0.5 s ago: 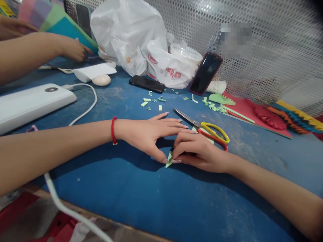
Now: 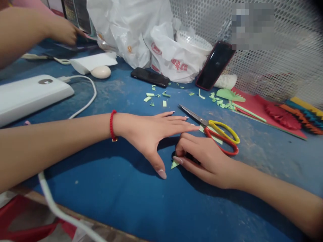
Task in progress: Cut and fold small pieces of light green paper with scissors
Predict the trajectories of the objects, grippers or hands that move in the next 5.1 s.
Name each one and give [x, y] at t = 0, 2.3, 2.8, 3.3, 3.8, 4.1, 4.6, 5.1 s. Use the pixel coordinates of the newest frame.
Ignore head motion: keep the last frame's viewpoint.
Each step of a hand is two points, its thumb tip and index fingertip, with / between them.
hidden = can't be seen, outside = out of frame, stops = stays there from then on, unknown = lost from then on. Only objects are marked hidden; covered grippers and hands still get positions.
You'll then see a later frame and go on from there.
small folded light green paper: [175, 163] [175, 160] [177, 157] [179, 159] [178, 176] [179, 179] [202, 129] [197, 118]
right hand: [178, 160]/[182, 162] [177, 155]/[179, 161] [179, 156]/[174, 131] [184, 147]/[179, 138] [177, 166]/[182, 166] [176, 189]/[182, 170] [199, 126]/[206, 111] [209, 111]/[206, 103]

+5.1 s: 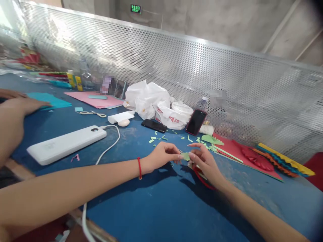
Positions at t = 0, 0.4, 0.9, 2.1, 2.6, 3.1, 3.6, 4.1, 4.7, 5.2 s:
small folded light green paper: [185, 156] [171, 132] [172, 127] [184, 140] [184, 141] [185, 142] [184, 142] [183, 141] [184, 150] [188, 175]
scissors with red and yellow handles: [198, 172] [197, 166] [206, 149] [204, 168] [203, 167] [202, 168] [201, 165] [201, 165] [194, 160] [196, 157]
left hand: [186, 157]/[180, 158] [172, 133]/[167, 137] [172, 129]/[167, 132] [184, 142]/[179, 143] [184, 143]/[181, 144] [185, 143]/[181, 145] [183, 142]/[180, 143] [184, 142]/[179, 144] [186, 150]/[181, 152] [195, 170]/[188, 173]
right hand: [191, 152]/[191, 147] [205, 175]/[206, 171] [197, 154]/[200, 161] [194, 165]/[196, 175] [194, 166]/[201, 179] [192, 166]/[199, 178] [190, 165]/[202, 177] [187, 168]/[200, 178] [195, 157]/[197, 150] [191, 180]/[190, 176]

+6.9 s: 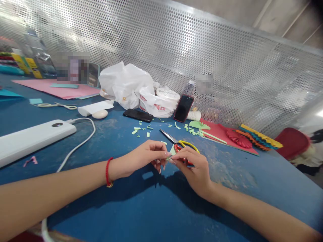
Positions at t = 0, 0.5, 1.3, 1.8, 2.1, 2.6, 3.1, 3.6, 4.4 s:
left hand: [174, 154]/[166, 161] [174, 156]/[167, 162] [173, 155]/[168, 162] [173, 159]/[168, 166] [172, 158]/[166, 166] [172, 159]/[166, 167] [172, 154]/[166, 169] [175, 166]/[163, 170] [172, 155]/[165, 165]

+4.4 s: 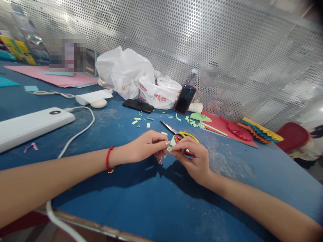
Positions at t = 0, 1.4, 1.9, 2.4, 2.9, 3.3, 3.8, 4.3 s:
left hand: [173, 144]/[165, 154] [173, 139]/[165, 155] [173, 146]/[164, 157] [174, 147]/[165, 158] [174, 151]/[166, 162] [174, 153]/[167, 163] [175, 159]/[168, 162] [174, 156]/[168, 160]
right hand: [172, 151]/[171, 151] [170, 149]/[173, 152] [169, 150]/[172, 152] [166, 154]/[174, 149] [165, 159]/[171, 161] [168, 159]/[175, 161] [166, 160]/[173, 160] [165, 163]/[172, 159]

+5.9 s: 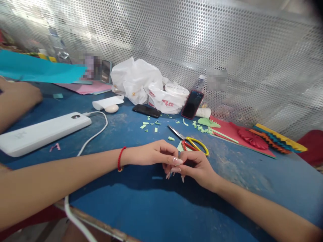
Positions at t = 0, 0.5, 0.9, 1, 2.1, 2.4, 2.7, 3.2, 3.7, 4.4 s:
left hand: [182, 164]/[175, 171] [182, 165]/[170, 172] [183, 158]/[172, 168] [184, 155]/[173, 166] [182, 155]/[172, 166] [183, 155]/[172, 166] [183, 156]/[173, 168] [184, 155]/[171, 165] [183, 155]/[172, 166] [174, 161]/[172, 163]
right hand: [173, 173]/[179, 174] [171, 173]/[181, 173] [174, 164]/[181, 168] [174, 164]/[181, 167] [182, 163]/[177, 162] [182, 164]/[179, 164] [181, 164]/[177, 164] [180, 163]/[178, 165] [178, 167]/[176, 164] [182, 160]/[176, 160]

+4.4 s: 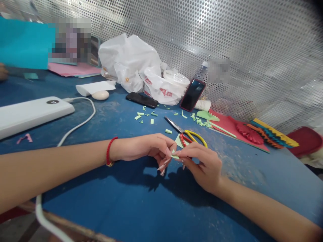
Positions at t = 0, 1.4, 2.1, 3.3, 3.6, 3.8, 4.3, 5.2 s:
small folded light green paper: [175, 156] [173, 160] [173, 155] [177, 149] hidden hidden hidden hidden
left hand: [172, 157]/[169, 158] [171, 160]/[168, 165] [171, 158]/[168, 162] [179, 153]/[172, 158] [180, 163]/[173, 168] [180, 168]/[173, 172] [181, 178]/[173, 181] [176, 187]/[172, 188]
right hand: [181, 156]/[174, 155] [179, 159]/[175, 161] [175, 156]/[176, 157] [184, 146]/[180, 155] [174, 154]/[178, 167] [175, 157]/[178, 170] [182, 172]/[179, 179] [179, 175]/[176, 184]

